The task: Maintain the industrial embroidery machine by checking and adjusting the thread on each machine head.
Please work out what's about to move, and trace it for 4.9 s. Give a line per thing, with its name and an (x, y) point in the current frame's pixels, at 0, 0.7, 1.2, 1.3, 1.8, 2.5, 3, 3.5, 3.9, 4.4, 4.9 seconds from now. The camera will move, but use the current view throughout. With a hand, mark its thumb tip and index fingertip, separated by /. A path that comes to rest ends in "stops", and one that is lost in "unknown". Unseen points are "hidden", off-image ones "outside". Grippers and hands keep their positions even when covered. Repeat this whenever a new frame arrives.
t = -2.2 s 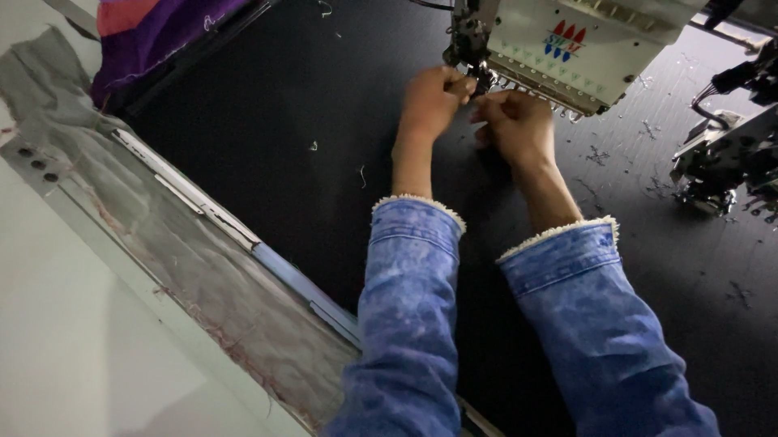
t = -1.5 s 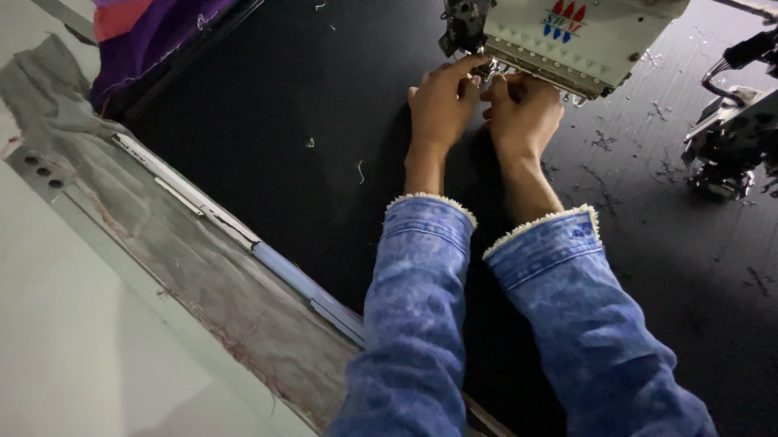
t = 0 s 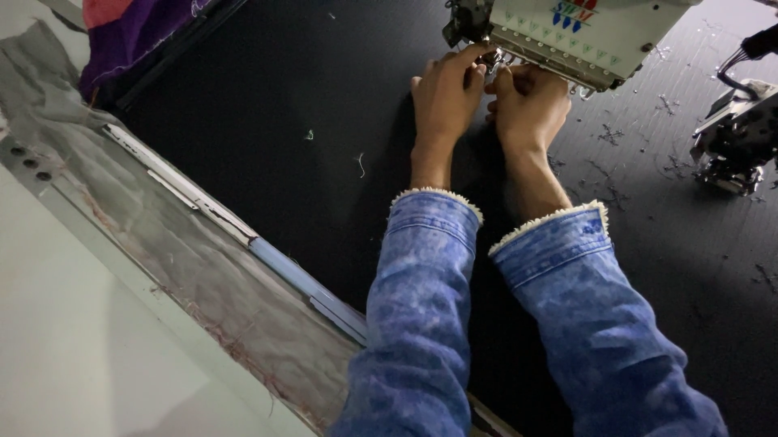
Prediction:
left hand: (480, 70)/(491, 47) (478, 70)/(491, 47) (483, 71)/(493, 45) (482, 71)/(494, 47) (484, 62)/(490, 67) (484, 66)/(491, 51) stops

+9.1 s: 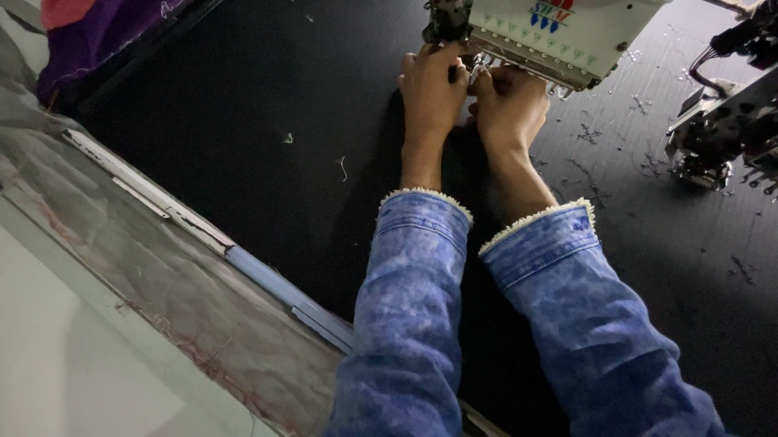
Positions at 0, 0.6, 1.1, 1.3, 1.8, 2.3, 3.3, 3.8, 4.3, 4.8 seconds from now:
thin dark embroidery thread: (481, 72) (470, 77) (452, 102) (434, 110) (452, 82) (450, 78) (481, 72) stops
left hand: (463, 70)/(471, 49) (461, 59)/(460, 53) (439, 94)/(451, 97) (446, 96)/(451, 103) (444, 58)/(449, 85) (445, 73)/(455, 76) (455, 69)/(472, 50) (454, 75)/(473, 50) (454, 72)/(474, 52) (460, 70)/(474, 50)
right hand: (482, 71)/(475, 80) (472, 83)/(466, 88) (446, 127)/(457, 62) (424, 126)/(429, 127) (458, 85)/(454, 91) (453, 76)/(451, 83) (487, 75)/(472, 86) stops

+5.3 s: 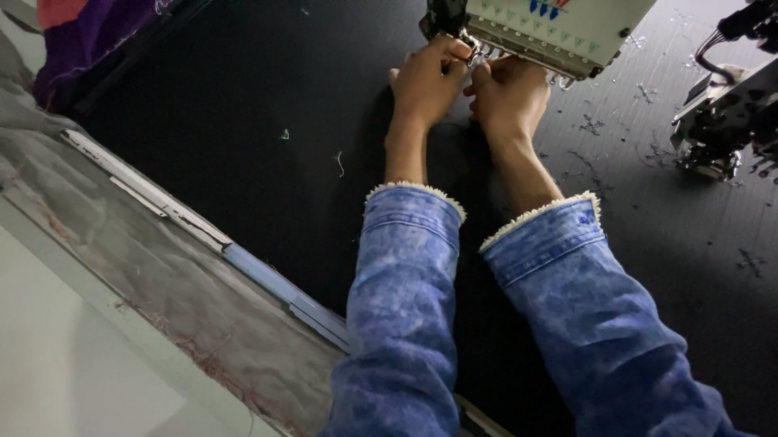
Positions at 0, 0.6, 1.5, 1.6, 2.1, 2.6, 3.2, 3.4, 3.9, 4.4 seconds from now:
thin dark embroidery thread: (475, 62) (455, 84) (455, 62) (453, 77) (460, 83) (462, 91) (453, 98) (456, 86) (451, 86) (457, 108)
left hand: (462, 63)/(470, 56) (467, 58)/(468, 70) (420, 39)/(424, 47) (434, 84)/(446, 88) (451, 119)/(463, 114) (450, 110)/(469, 126) (435, 94)/(438, 80) (452, 62)/(457, 61) (437, 75)/(454, 79) (450, 96)/(468, 100)
right hand: (481, 66)/(473, 77) (445, 128)/(435, 132) (468, 66)/(466, 62) (464, 74)/(462, 65) (467, 74)/(464, 64) (467, 87)/(462, 78) (470, 115)/(458, 114) (467, 131)/(455, 134) (466, 147)/(466, 138) (430, 128)/(433, 114)

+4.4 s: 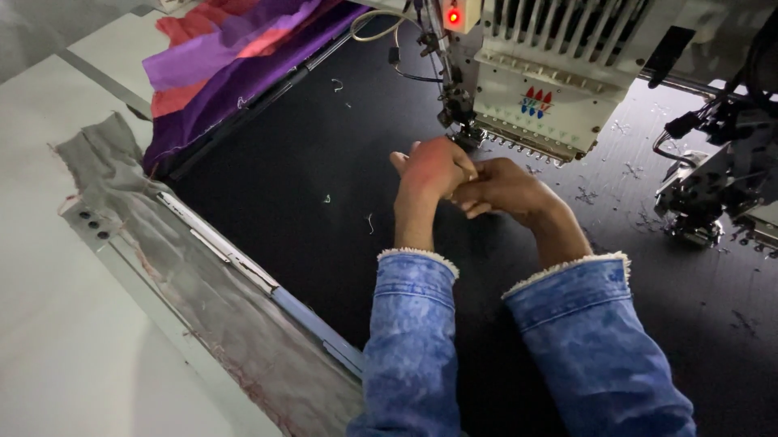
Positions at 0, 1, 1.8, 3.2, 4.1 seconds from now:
thin dark embroidery thread: (468, 180) (461, 156) (459, 160) (459, 159) (489, 147)
left hand: (462, 171)/(477, 174) (459, 157)/(456, 161) (453, 150)/(455, 153) (454, 151)/(453, 155) (458, 162)/(460, 163)
right hand: (446, 195)/(449, 183) (469, 159)/(466, 160) (464, 161)/(462, 161) (463, 162)/(463, 164) (488, 148)/(489, 151)

